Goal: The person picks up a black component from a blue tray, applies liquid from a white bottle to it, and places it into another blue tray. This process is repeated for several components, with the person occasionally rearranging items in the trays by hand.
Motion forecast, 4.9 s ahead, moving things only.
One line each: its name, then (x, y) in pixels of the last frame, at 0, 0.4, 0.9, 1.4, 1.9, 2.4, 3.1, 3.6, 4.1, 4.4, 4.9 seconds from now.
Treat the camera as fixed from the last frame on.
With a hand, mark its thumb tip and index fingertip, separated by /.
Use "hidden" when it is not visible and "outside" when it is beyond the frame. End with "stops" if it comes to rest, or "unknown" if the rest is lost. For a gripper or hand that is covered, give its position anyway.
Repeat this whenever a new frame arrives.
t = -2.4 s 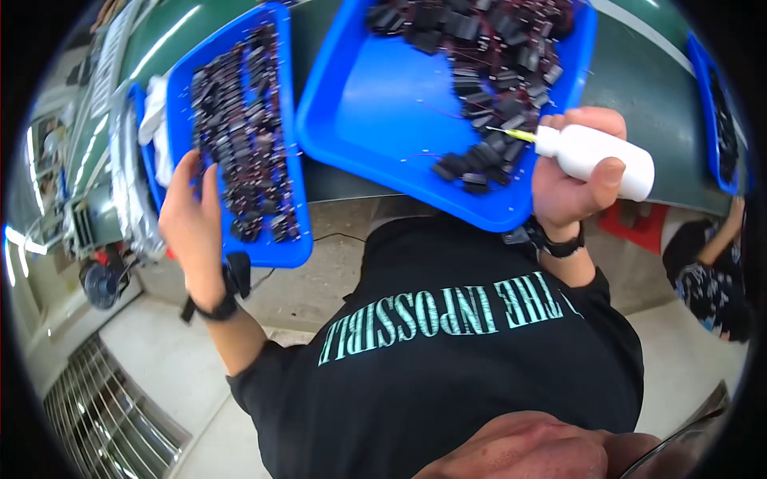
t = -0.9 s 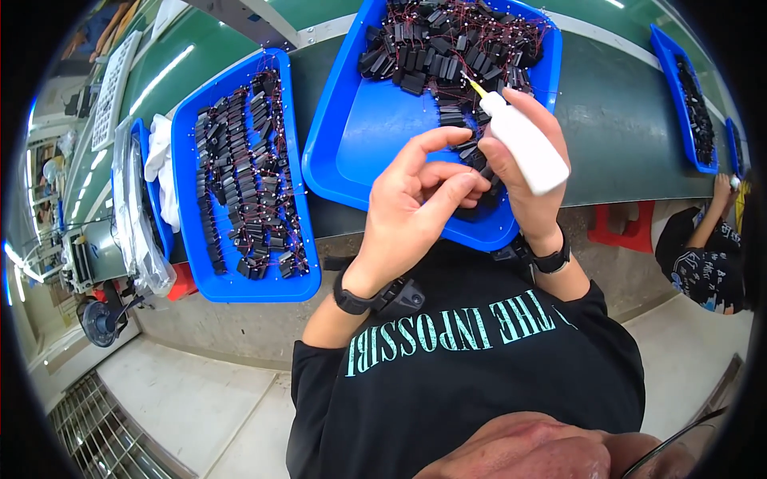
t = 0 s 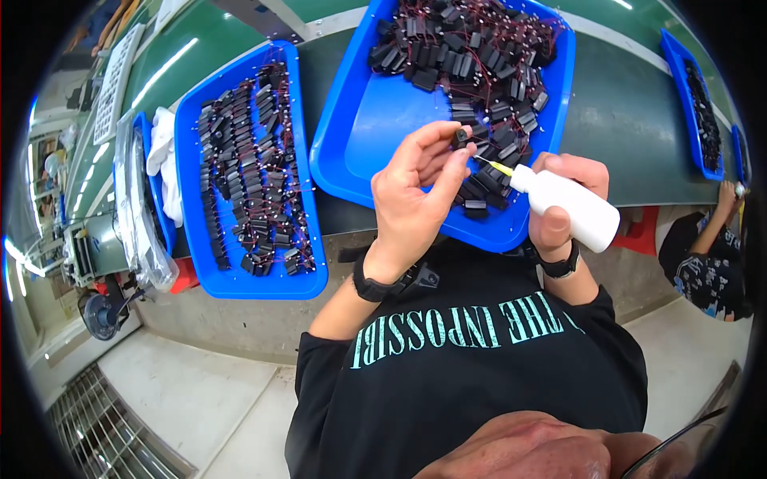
white squeeze bottle with yellow needle tip: (569, 207) (569, 199) (565, 198) (566, 197) (567, 199) (579, 198) (586, 164) (585, 168) (584, 165) stops
small black wired component: (460, 140) (464, 153) (462, 156) (463, 157) (464, 158) (468, 153) hidden hidden hidden hidden hidden
right hand: (551, 208)/(561, 147) (542, 201)/(556, 153) (539, 197)/(552, 153) (540, 197)/(554, 154) (543, 197)/(555, 156) (568, 204)/(564, 156) (598, 159)/(567, 124) (598, 170)/(563, 124) (603, 162)/(562, 123) (602, 157)/(556, 122) (599, 154)/(554, 123)

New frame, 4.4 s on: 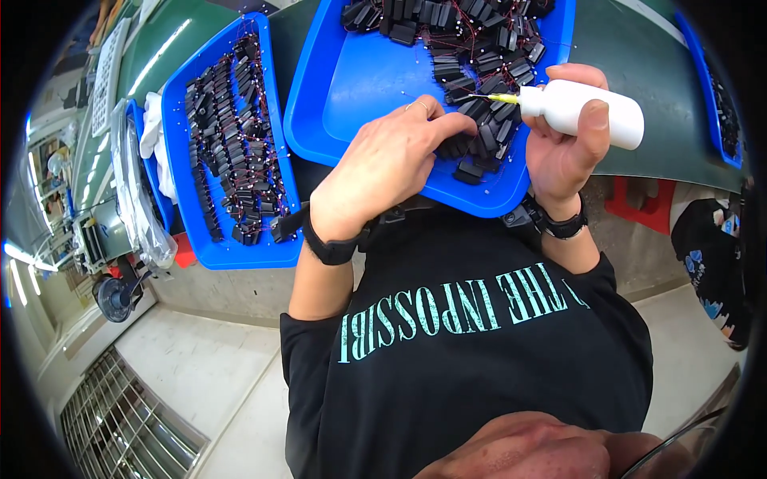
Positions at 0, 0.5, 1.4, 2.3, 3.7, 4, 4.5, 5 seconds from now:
white squeeze bottle with yellow needle tip: (586, 113) (584, 110) (582, 104) (579, 92) (585, 112) (583, 113) (585, 112) (590, 108)
bunch of black wired components: (459, 144) (456, 141) (442, 114) (420, 97) (449, 131) (454, 135) (456, 138) (414, 107)
left hand: (435, 155)/(463, 125) (428, 150)/(451, 119) (437, 154)/(440, 137) (430, 113)/(416, 98) (432, 151)/(449, 115) (429, 156)/(458, 114) (432, 155)/(451, 123) (430, 124)/(426, 105)
right hand: (606, 105)/(551, 66) (602, 102)/(548, 67) (601, 94)/(544, 63) (608, 86)/(530, 59) (601, 103)/(541, 65) (595, 108)/(539, 70) (594, 109)/(541, 73) (606, 101)/(551, 71)

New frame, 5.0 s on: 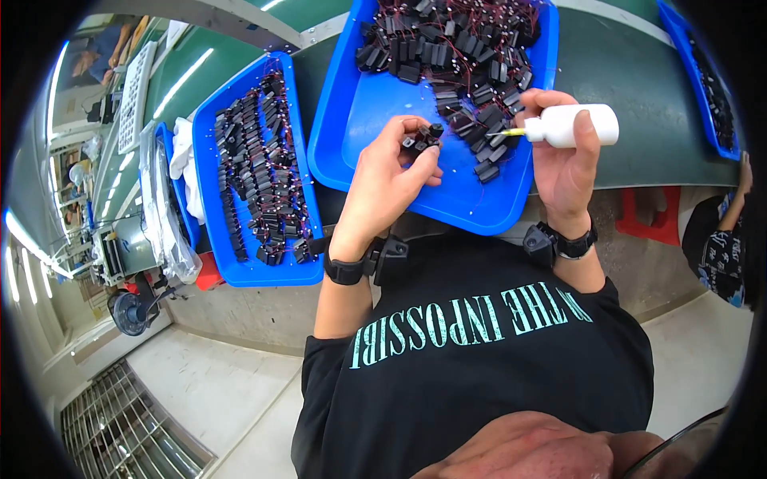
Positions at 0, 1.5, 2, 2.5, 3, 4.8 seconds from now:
white squeeze bottle with yellow needle tip: (574, 126) (506, 135) (528, 108) (580, 124) (552, 141) (544, 133)
bunch of black wired components: (422, 140) (455, 137) (449, 136) (426, 134) (430, 145) (433, 149)
left hand: (436, 155)/(432, 138) (450, 151)/(452, 123) (455, 145)/(459, 133) (440, 136)/(448, 118) (444, 150)/(446, 129) (448, 152)/(448, 135)
right hand: (587, 117)/(537, 97) (503, 118)/(451, 112) (538, 80)/(471, 84) (607, 119)/(550, 83) (538, 136)/(525, 103) (526, 129)/(512, 106)

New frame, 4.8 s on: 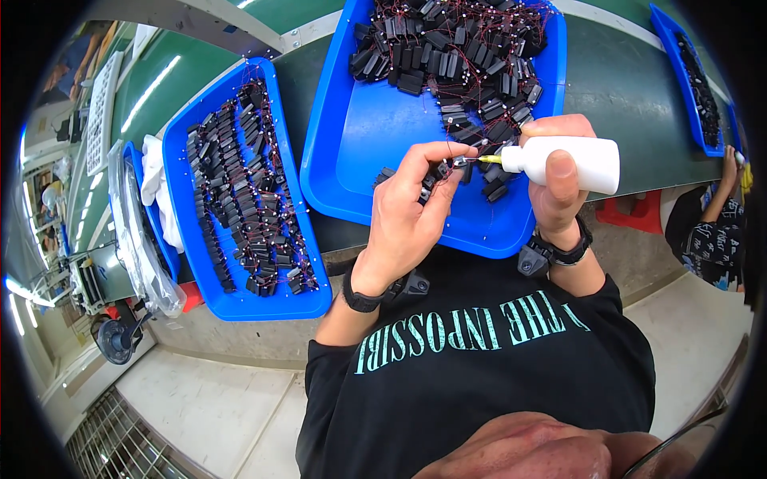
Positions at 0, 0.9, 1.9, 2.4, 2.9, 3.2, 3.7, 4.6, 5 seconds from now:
white squeeze bottle with yellow needle tip: (564, 162) (565, 190) (557, 181) (573, 207) (551, 198) (542, 198) (543, 196) (557, 198) (537, 216)
left hand: (457, 174)/(457, 155) (457, 176)/(461, 151) (456, 176)/(460, 151) (456, 170)/(459, 143) (456, 168)/(433, 109) (457, 170)/(435, 110) (456, 176)/(437, 111) (458, 170)/(433, 109) (457, 165)/(422, 104)
right hand: (550, 159)/(529, 128) (552, 205)/(530, 147) (550, 190)/(527, 136) (572, 220)/(545, 152) (531, 215)/(516, 156) (521, 215)/(513, 155) (517, 207)/(512, 153) (541, 211)/(523, 154) (514, 230)/(502, 174)

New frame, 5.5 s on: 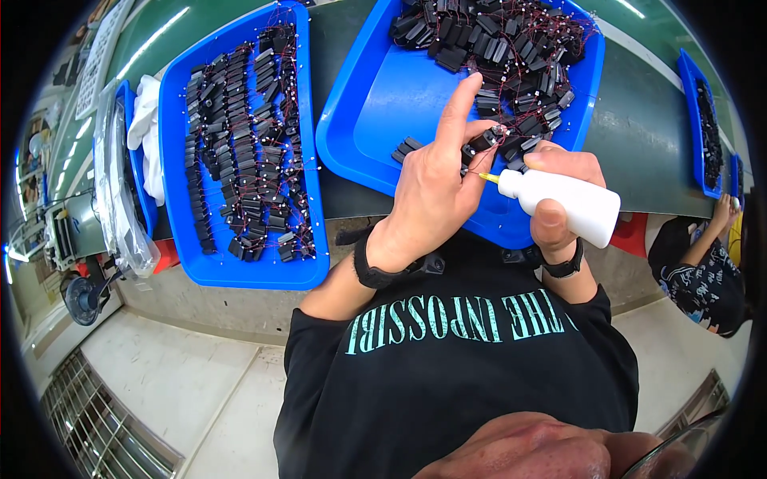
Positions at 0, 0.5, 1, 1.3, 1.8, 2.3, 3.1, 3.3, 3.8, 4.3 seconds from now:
white squeeze bottle with yellow needle tip: (563, 204) (563, 202) (598, 202) (609, 192) (613, 169) (603, 137) (595, 132) stops
bunch of black wired components: (479, 144) (479, 145) (471, 142) (445, 133) (451, 125) (203, 212) (213, 195) (203, 198) (218, 192) (221, 188)
left hand: (485, 149)/(471, 80) (485, 149)/(473, 82) (485, 143)/(466, 77) (478, 135)/(456, 74) (467, 130)/(448, 76) (218, 207)/(219, 184) (224, 204)/(209, 166) (214, 211)/(198, 172) (214, 210)/(203, 176) (219, 206)/(210, 174)
right hand: (531, 200)/(526, 164) (530, 195)/(525, 163) (599, 214)/(573, 151) (625, 204)/(588, 145) (641, 172)/(595, 129) (629, 128)/(575, 110) (615, 119)/(565, 101) stops

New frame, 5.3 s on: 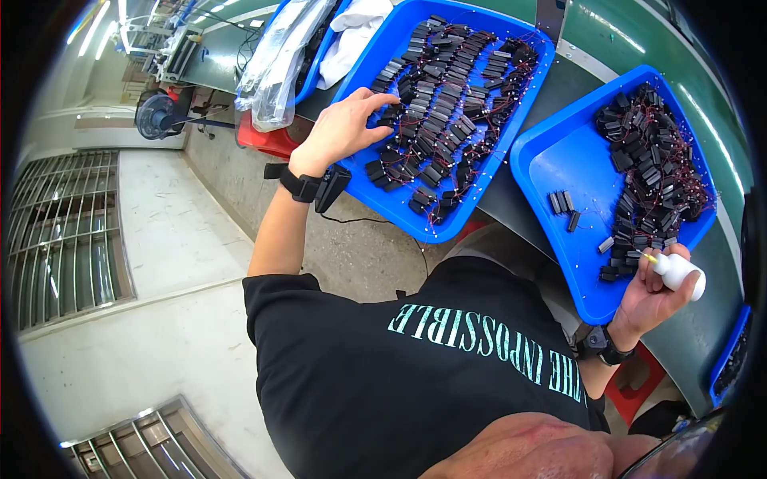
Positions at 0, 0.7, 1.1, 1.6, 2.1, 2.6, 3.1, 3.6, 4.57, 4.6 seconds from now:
white squeeze bottle with yellow needle tip: (679, 274) (677, 274) (680, 274) (681, 272) (682, 274) (682, 274) (681, 275) (681, 275) (675, 289) (673, 292)
left hand: (386, 131)/(395, 101) (370, 114)/(372, 111) (385, 112)/(389, 105) (383, 114)/(385, 105) (382, 114)/(384, 105) (385, 110)/(387, 102) (379, 118)/(381, 108) (546, 211)/(565, 205) (600, 260)/(607, 250) (601, 257)/(608, 246)
right hand: (697, 271)/(673, 241) (694, 271)/(671, 241) (697, 271)/(673, 242) (699, 271)/(672, 249) (697, 271)/(673, 243) (697, 273)/(674, 242) (698, 276)/(674, 246) (699, 275)/(672, 245) (696, 308)/(664, 262) (692, 310)/(659, 266)

